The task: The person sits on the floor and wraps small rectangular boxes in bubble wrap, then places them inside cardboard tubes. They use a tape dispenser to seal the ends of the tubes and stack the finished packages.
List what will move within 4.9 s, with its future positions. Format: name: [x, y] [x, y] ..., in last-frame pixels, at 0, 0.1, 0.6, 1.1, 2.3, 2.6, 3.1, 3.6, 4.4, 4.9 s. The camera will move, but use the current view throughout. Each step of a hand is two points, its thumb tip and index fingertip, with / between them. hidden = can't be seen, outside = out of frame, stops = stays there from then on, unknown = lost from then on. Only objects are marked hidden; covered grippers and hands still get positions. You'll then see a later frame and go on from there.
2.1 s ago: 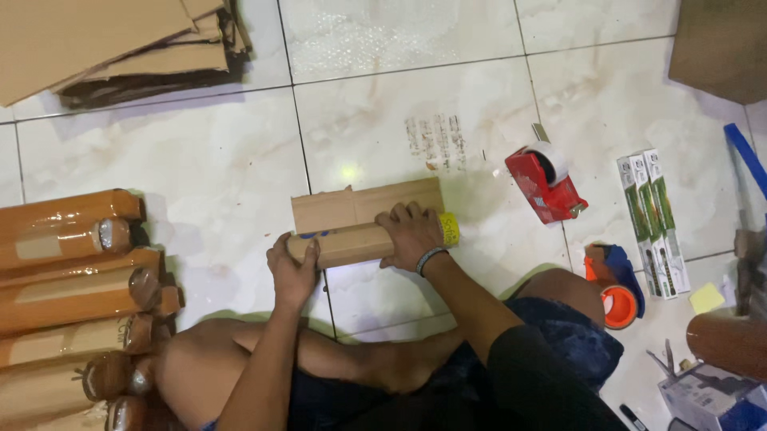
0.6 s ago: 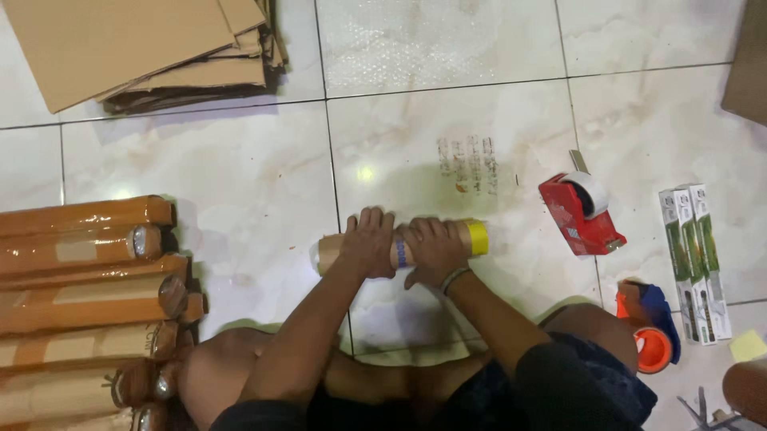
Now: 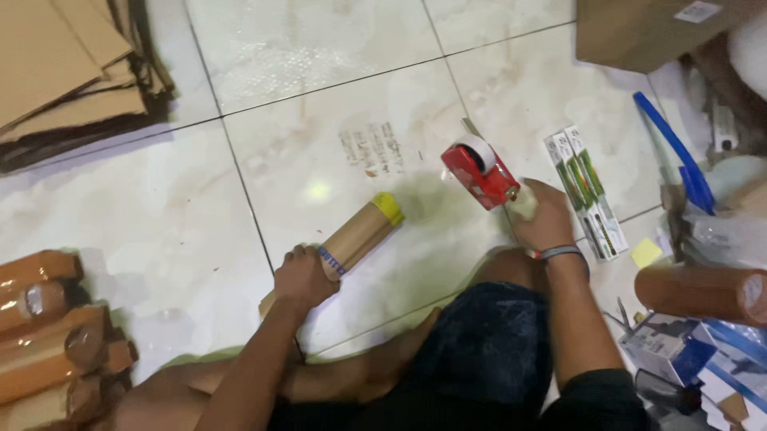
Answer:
cardboard tube package with yellow label: [333, 257] [331, 256] [332, 260] [322, 250] [304, 232] [295, 207] [272, 250] [284, 243] [254, 248] [291, 256]
blue and orange tape gun: [554, 255] [555, 254] [494, 231] [349, 272] [321, 240] [316, 232] [270, 259] [368, 253] [356, 288] [420, 289]
left hand: [344, 285]/[313, 260] [344, 284]/[311, 258] [337, 283]/[311, 262] [337, 283]/[302, 250] [323, 259]/[273, 214] [294, 229]/[281, 210] [269, 268]/[277, 260] [344, 278]/[344, 226] [223, 215]/[150, 237] [356, 287]/[334, 242]
right hand: [513, 215]/[521, 180] [557, 251]/[570, 227] [495, 249]/[515, 189] [364, 297]/[348, 261] [333, 267]/[326, 228] [330, 256]/[321, 225] [298, 284]/[285, 258] [380, 270]/[377, 242] [364, 306]/[357, 276] [426, 309]/[421, 260]

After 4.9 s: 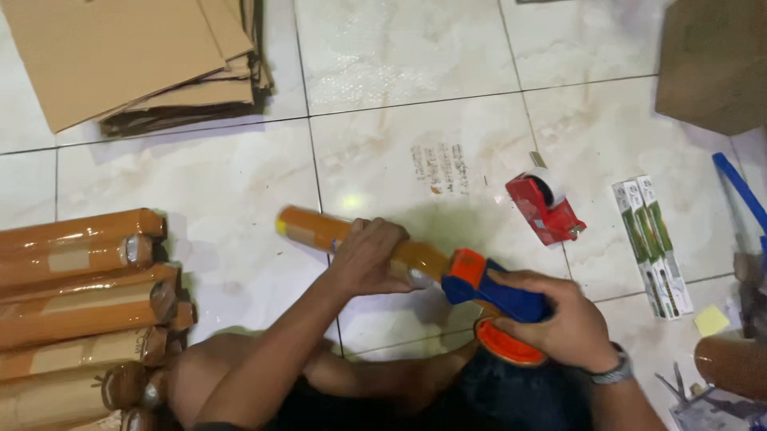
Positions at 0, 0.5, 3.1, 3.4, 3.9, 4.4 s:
cardboard tube package with yellow label: [362, 245] [395, 246] [321, 308] [397, 351] [215, 387] outside
blue and orange tape gun: [495, 302] [465, 254] [620, 295] stops
left hand: [417, 289]/[404, 242] [388, 223]/[402, 181] [293, 301]/[286, 289] [290, 370]/[295, 360] [270, 414]/[253, 354] outside/[16, 396]
right hand: [492, 324]/[493, 276] [457, 288]/[460, 226] [630, 283]/[656, 245] [468, 353]/[459, 273] [399, 343]/[377, 309] [517, 291]/[506, 270]

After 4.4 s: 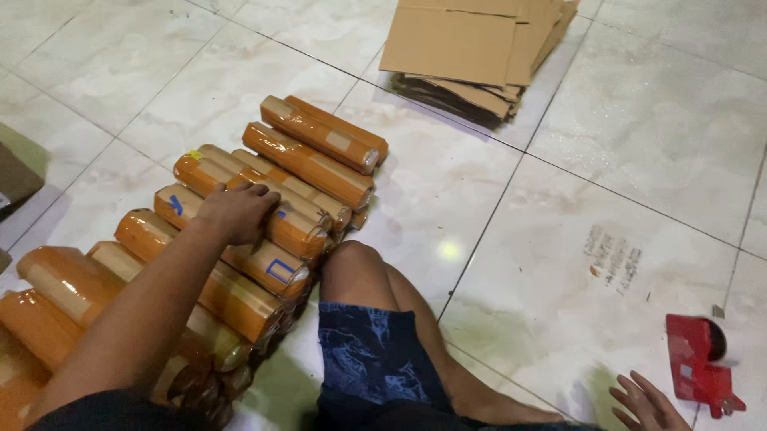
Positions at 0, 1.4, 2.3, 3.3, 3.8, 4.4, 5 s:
bubble wrap sheet: [635, 120] [666, 89] [643, 263] [623, 243] [602, 199] [611, 232] [602, 262]
long bubble wrap strip: hidden hidden [626, 126] [607, 148] stops
red utility knife: [723, 359] [723, 359] [723, 359] outside [554, 166] outside [726, 372]
left hand: [259, 227]/[278, 201] [494, 221]/[478, 191] [504, 306]/[512, 277] [536, 225]/[541, 197] [537, 195]/[538, 172] [537, 197]/[538, 171] [485, 325]/[495, 293]
right hand: [634, 397]/[630, 376] [581, 180]/[600, 160] outside [765, 277]/outside [575, 177]/[558, 165] [765, 345]/[761, 344] outside

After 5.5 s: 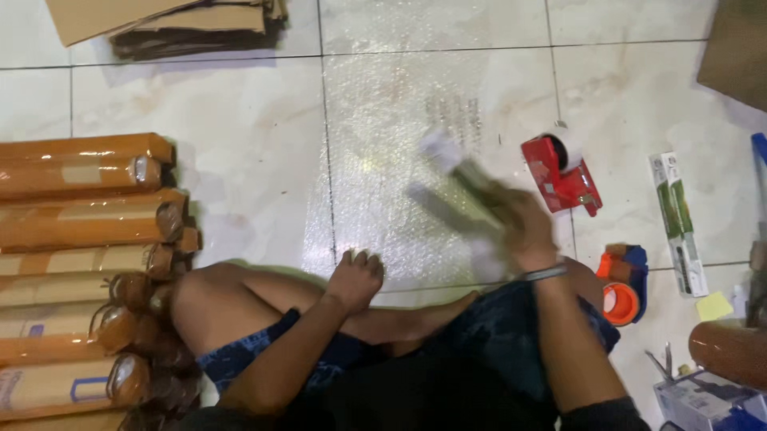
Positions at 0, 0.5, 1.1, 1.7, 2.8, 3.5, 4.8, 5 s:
bubble wrap sheet: [401, 174] [404, 172] [399, 159] [394, 153] [395, 150] [393, 138] [400, 160] [418, 178]
slim green and white box: [473, 186] [392, 251] [391, 252] [390, 242] [377, 225] [387, 174] [400, 159] [419, 177]
left hand: [373, 282]/[375, 271] [371, 283]/[372, 282] [369, 279]/[369, 280] [381, 267]/[387, 250] [338, 196]/[318, 201] [390, 210]/[395, 153] [376, 178]/[375, 146] [406, 208]/[395, 189]
right hand: [494, 204]/[496, 200] [401, 260]/[392, 256] [397, 259]/[386, 256] [397, 251]/[391, 246] [411, 214]/[428, 205] [395, 193]/[399, 163] [569, 198]/[575, 194] [576, 190]/[581, 186]

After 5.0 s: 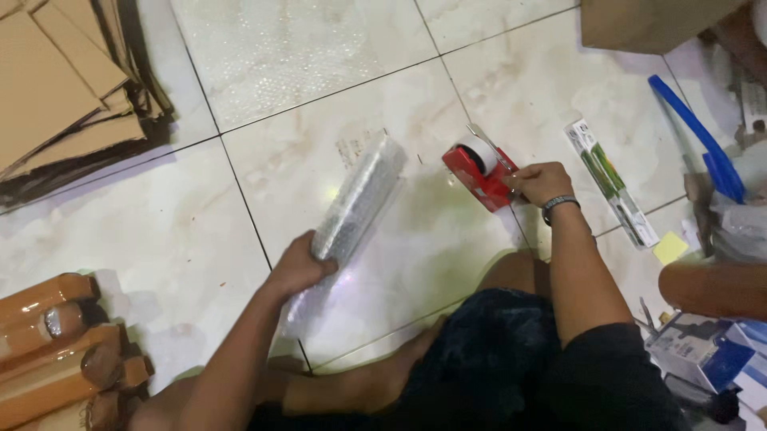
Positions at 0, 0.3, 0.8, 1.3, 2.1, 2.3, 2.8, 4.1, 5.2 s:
bubble wrap sheet: [345, 230] [381, 280] [373, 285] [369, 383] [346, 377] [345, 387] [332, 389] [309, 371] [325, 397]
slim green and white box: [345, 230] [381, 280] [370, 285] [369, 383] [351, 376] [345, 387] [332, 389] [309, 371] [325, 397]
left hand: [341, 267]/[328, 246] [364, 325]/[377, 280] [400, 358]/[376, 294] outside/[403, 402] [357, 401]/[303, 379] [355, 410]/[337, 391] [339, 386]/[324, 363] [313, 387]/[300, 398] outside
right hand: [505, 185]/[508, 178] [514, 206]/[519, 202] [497, 227]/[496, 222] [408, 310]/[439, 280] [378, 373]/[379, 327] [382, 385]/[373, 383] [351, 379]/[343, 358] [518, 221]/[519, 216] [366, 382]/[380, 394]

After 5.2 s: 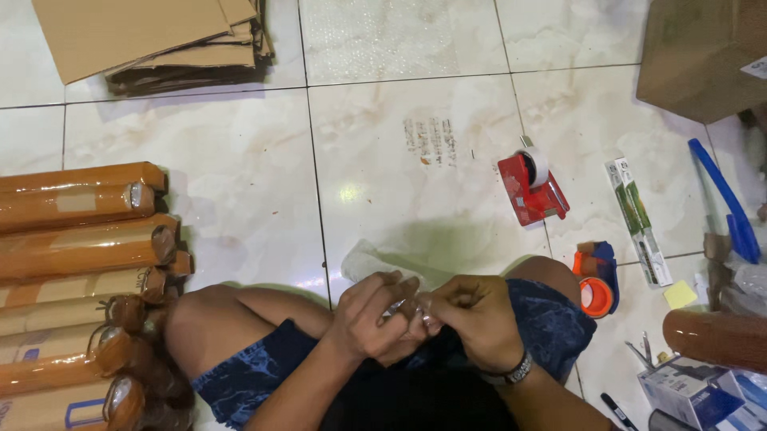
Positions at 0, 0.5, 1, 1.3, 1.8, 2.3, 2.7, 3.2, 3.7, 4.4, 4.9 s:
bubble wrap sheet: [389, 293] [400, 275] [378, 215] [381, 285] [384, 262] [393, 292] [391, 295] [407, 280] [418, 281] [407, 282] [410, 299]
slim green and white box: [389, 293] [400, 275] [378, 215] [386, 288] [384, 260] [393, 292] [391, 295] [407, 280] [418, 281] [407, 282] [410, 299]
left hand: [422, 315]/[394, 317] [427, 303]/[394, 270] [394, 275]/[346, 215] [403, 328]/[382, 256] [405, 293]/[354, 251] [397, 327]/[393, 285] [387, 297]/[366, 272] [400, 285]/[411, 277] [416, 293]/[412, 290] [403, 300]/[385, 300] [421, 319]/[410, 316]
right hand: [420, 297]/[429, 311] [416, 277]/[433, 279] [414, 281]/[423, 224] [407, 290]/[400, 253] [433, 284]/[439, 286] [410, 315]/[407, 288] [404, 296]/[411, 252] [432, 268]/[430, 267] [547, 208]/[552, 200] [568, 242]/[566, 243] [447, 305]/[451, 320]

